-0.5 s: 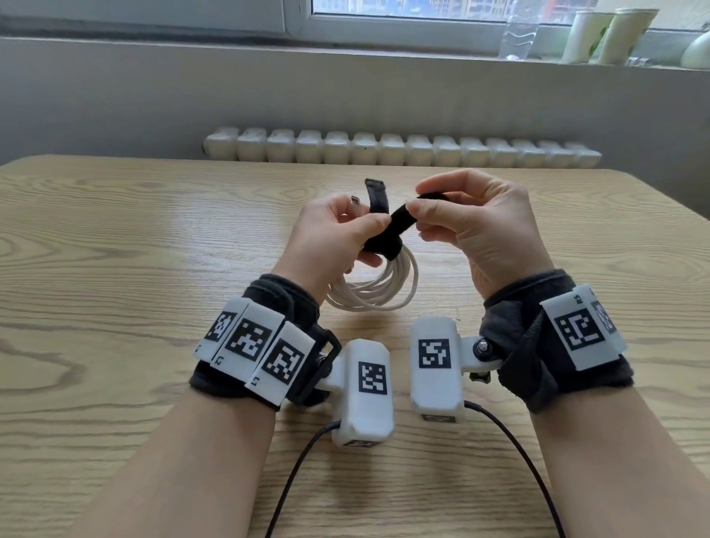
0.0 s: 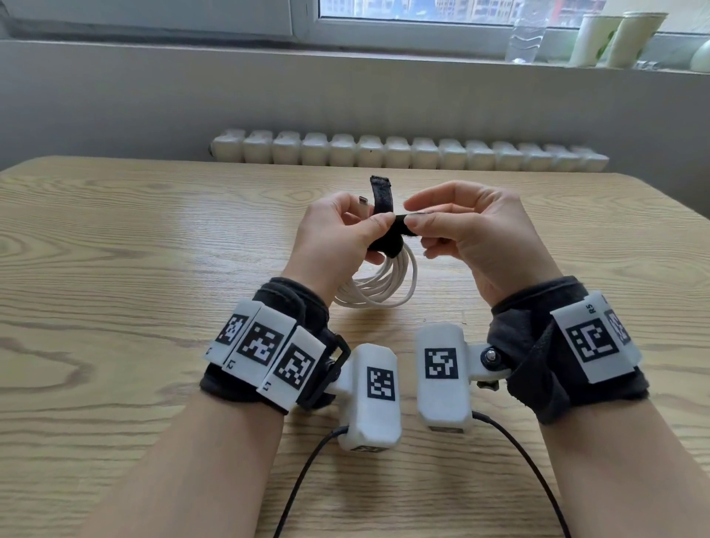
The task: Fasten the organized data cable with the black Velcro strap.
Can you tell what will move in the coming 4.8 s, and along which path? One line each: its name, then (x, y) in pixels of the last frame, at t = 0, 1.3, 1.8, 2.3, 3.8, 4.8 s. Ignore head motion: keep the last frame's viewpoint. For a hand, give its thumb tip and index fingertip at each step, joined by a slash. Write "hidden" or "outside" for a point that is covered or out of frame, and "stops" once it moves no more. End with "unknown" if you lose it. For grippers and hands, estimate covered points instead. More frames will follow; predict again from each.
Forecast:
coiled white data cable: (376, 274) (394, 276) (401, 281) (401, 275) (398, 260) (394, 240)
black Velcro strap: (388, 226) (403, 231) (410, 235) (407, 239) (398, 225) (395, 201)
left hand: (390, 216)/(372, 224) (404, 205)/(409, 227) (398, 253)/(417, 238) (394, 242)/(411, 235) (392, 215)/(408, 222) (366, 177)/(385, 210)
right hand: (404, 222)/(407, 208) (398, 228)/(418, 223) (414, 217)/(423, 216) (418, 191)/(412, 217) (406, 228)/(403, 228) (406, 232)/(411, 238)

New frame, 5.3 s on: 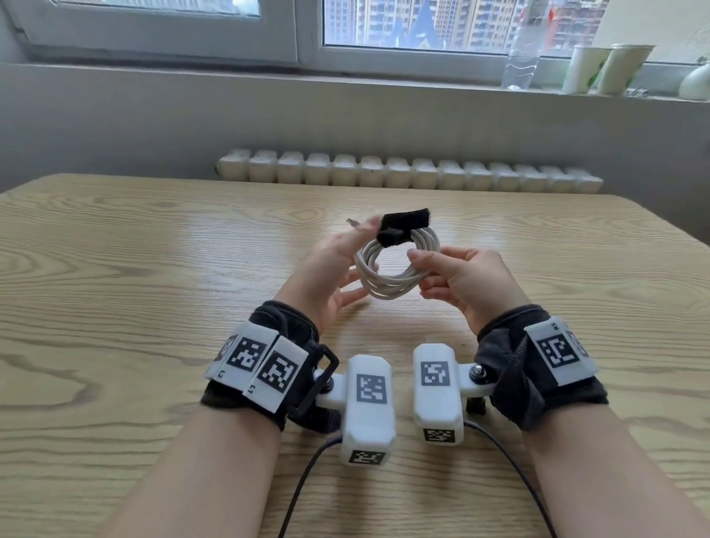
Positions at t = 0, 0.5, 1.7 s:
coiled white data cable: (396, 260) (382, 270) (387, 248)
black Velcro strap: (401, 225) (380, 231) (388, 222)
left hand: (385, 223)/(381, 235) (381, 230)/(372, 221) (310, 216)/(328, 228)
right hand: (406, 253)/(414, 260) (392, 260)/(396, 268) (398, 238)/(400, 247)

